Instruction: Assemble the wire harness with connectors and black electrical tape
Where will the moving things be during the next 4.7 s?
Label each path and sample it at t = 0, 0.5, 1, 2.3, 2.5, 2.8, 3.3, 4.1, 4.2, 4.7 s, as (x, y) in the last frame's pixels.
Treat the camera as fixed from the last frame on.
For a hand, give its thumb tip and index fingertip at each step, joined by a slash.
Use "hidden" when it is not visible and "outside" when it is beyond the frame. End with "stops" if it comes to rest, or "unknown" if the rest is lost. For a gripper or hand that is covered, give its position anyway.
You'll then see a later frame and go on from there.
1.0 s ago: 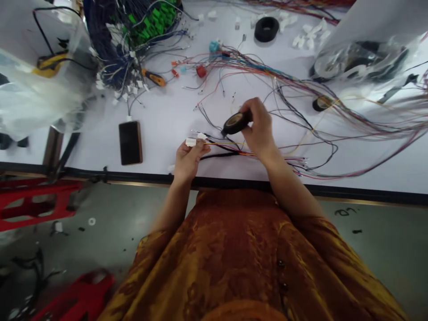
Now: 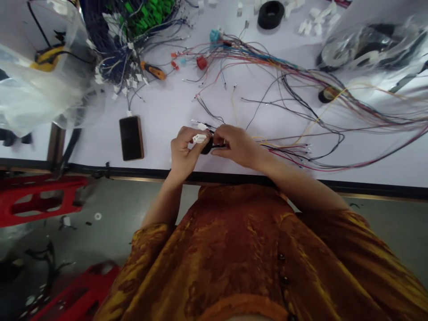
black electrical tape roll: (208, 144) (210, 136) (211, 127) (241, 141) (243, 121) (239, 139) (254, 127) (254, 129) (254, 130) (248, 138)
wire harness with white connectors: (237, 143) (235, 144) (232, 139) (243, 137) (241, 137) (247, 137) (244, 138) (241, 136) (241, 137) (236, 137)
left hand: (209, 138)/(209, 137) (216, 154)/(218, 154) (203, 127)/(200, 132) (217, 116)/(219, 122) (230, 131)/(229, 135) (216, 117)/(217, 120) (232, 131)/(229, 127) (229, 121)/(226, 126) (236, 124)/(231, 127) (237, 122)/(232, 127)
right hand: (213, 144)/(216, 142) (199, 137)/(211, 139) (221, 149)/(218, 141) (235, 146)/(233, 134) (238, 127)/(236, 120) (237, 147)/(234, 135) (254, 120)/(252, 118) (254, 119)/(252, 118) (255, 121)/(253, 119) (245, 137)/(249, 131)

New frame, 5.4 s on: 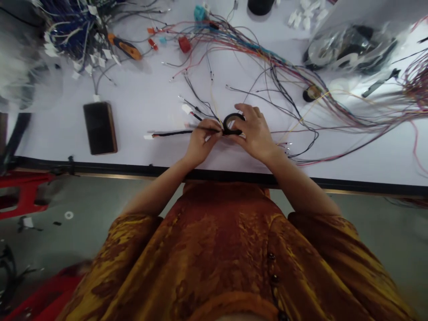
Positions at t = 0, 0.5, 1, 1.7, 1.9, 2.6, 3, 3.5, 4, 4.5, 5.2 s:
black electrical tape roll: (233, 124) (229, 135) (255, 120) (284, 120) stops
wire harness with white connectors: (224, 133) (225, 133) (226, 132) (225, 141) (225, 146) (226, 148) (227, 150) (224, 151) (227, 148) (225, 147) (212, 148)
left hand: (222, 135)/(223, 135) (222, 132)/(221, 134) (218, 129)/(217, 130) (212, 151)/(212, 136) (209, 150)/(209, 148) (209, 150)/(213, 148) (212, 152)/(213, 151) (212, 152)/(215, 150) (212, 151)/(213, 150) (212, 149)/(212, 146) (190, 89)/(187, 108)
right hand: (225, 136)/(229, 129) (226, 136)/(224, 134) (238, 126)/(241, 127) (223, 150)/(222, 142) (236, 149)/(235, 151) (226, 143)/(226, 147) (268, 115)/(264, 120) (207, 132)/(206, 135) (234, 104)/(241, 112) (236, 85)/(239, 94) (208, 119)/(203, 128)

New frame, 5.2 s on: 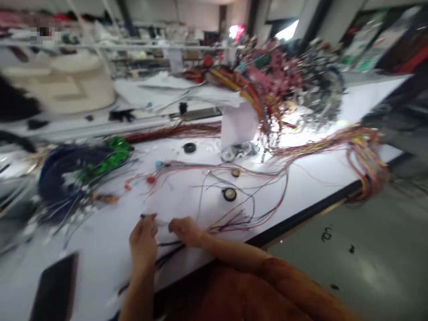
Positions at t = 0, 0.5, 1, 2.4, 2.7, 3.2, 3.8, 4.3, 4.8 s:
wire harness with white connectors: (187, 243) (202, 235) (202, 235) (202, 235) (202, 235) (202, 235) (202, 235) (197, 235) (189, 234)
pink wire with white connector: hidden hidden hidden (382, 180) (249, 205) (168, 226) (156, 203) (191, 205) (190, 214)
right hand: (173, 223)/(171, 231) (299, 123)/(292, 120) (299, 114)/(303, 116) (364, 178)/(370, 176) (252, 220)/(247, 228) (234, 216)/(235, 221) (196, 171)/(198, 166) (166, 217)/(167, 219) (154, 222)/(156, 226)

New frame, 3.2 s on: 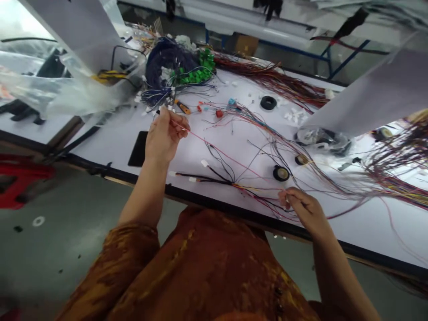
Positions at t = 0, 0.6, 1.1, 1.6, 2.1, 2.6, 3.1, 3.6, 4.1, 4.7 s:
black electrical tape roll: (281, 173) (281, 173) (281, 173) (281, 173) (281, 173) (281, 173) (281, 173) (271, 168) (223, 155) (219, 154)
wire harness with white connectors: (233, 184) (233, 184) (234, 184) (232, 179) (229, 179) (226, 179) (228, 179) (234, 176) stops
pink wire with white connector: (234, 160) (225, 136) (249, 158) (244, 165) (243, 166) (241, 168) (245, 164) (242, 168) (250, 163) (254, 163)
left hand: (163, 100)/(179, 122) (184, 128)/(185, 136) (208, 131)/(211, 137) (208, 141)/(208, 149) (202, 150)/(203, 148) (200, 150)/(196, 153) (206, 156)/(205, 158) (208, 152)/(206, 157) (210, 151)/(209, 154) (221, 159)/(218, 160)
right hand: (288, 195)/(282, 199) (266, 132)/(271, 128) (220, 154)/(219, 155) (212, 150)/(212, 155) (213, 155)/(213, 160) (211, 159)/(210, 163) (221, 160)/(218, 162) (276, 167)/(279, 164) (224, 148)/(223, 148) (225, 150)/(223, 148)

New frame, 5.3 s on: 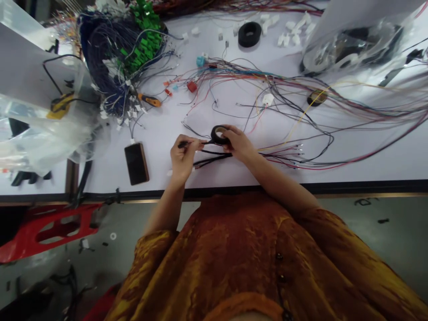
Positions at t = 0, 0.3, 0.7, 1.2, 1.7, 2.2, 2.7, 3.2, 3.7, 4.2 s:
black electrical tape roll: (220, 135) (226, 138) (226, 140) (223, 149) (231, 148) (238, 147) (240, 159) (238, 161) (245, 151) (248, 157)
wire harness with white connectors: (231, 154) (232, 155) (232, 154) (230, 144) (229, 164) (235, 161) (233, 163) (234, 165) (238, 160) (238, 161)
pink wire with white connector: (250, 134) (252, 136) (254, 131) (252, 130) (246, 137) (251, 127) (256, 141) (253, 141) (258, 133) (256, 138)
left hand: (198, 139)/(195, 143) (214, 142)/(211, 135) (224, 146)/(226, 148) (218, 134)/(218, 140) (235, 180)/(236, 183) (206, 148)/(209, 154) (226, 141)/(227, 145) (237, 149)/(237, 154) (219, 149)/(221, 153) (232, 148)/(234, 152)
right hand: (219, 131)/(219, 128) (227, 133)/(226, 128) (226, 145)/(227, 138) (229, 148)/(228, 138) (225, 165)/(224, 159) (237, 141)/(238, 137) (239, 161)/(237, 147) (231, 169)/(233, 161) (244, 147)/(241, 138) (249, 159)/(246, 144)

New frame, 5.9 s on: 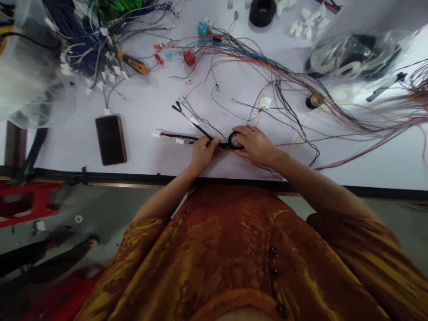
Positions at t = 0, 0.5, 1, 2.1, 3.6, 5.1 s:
black electrical tape roll: (236, 140) (238, 149) (230, 106) (231, 109) stops
pink wire with white connector: (256, 124) (256, 127) (240, 134) (243, 141) (237, 127) (232, 136)
left hand: (219, 138)/(219, 144) (229, 145)/(228, 148) (225, 145)/(226, 144) (220, 148)/(221, 150) (208, 137)/(210, 138) (222, 154)/(225, 152)
right hand: (235, 149)/(235, 144) (234, 148)/(231, 146) (220, 105)/(222, 104) (247, 136)/(241, 130) (221, 140)/(220, 143) (227, 113)/(231, 116)

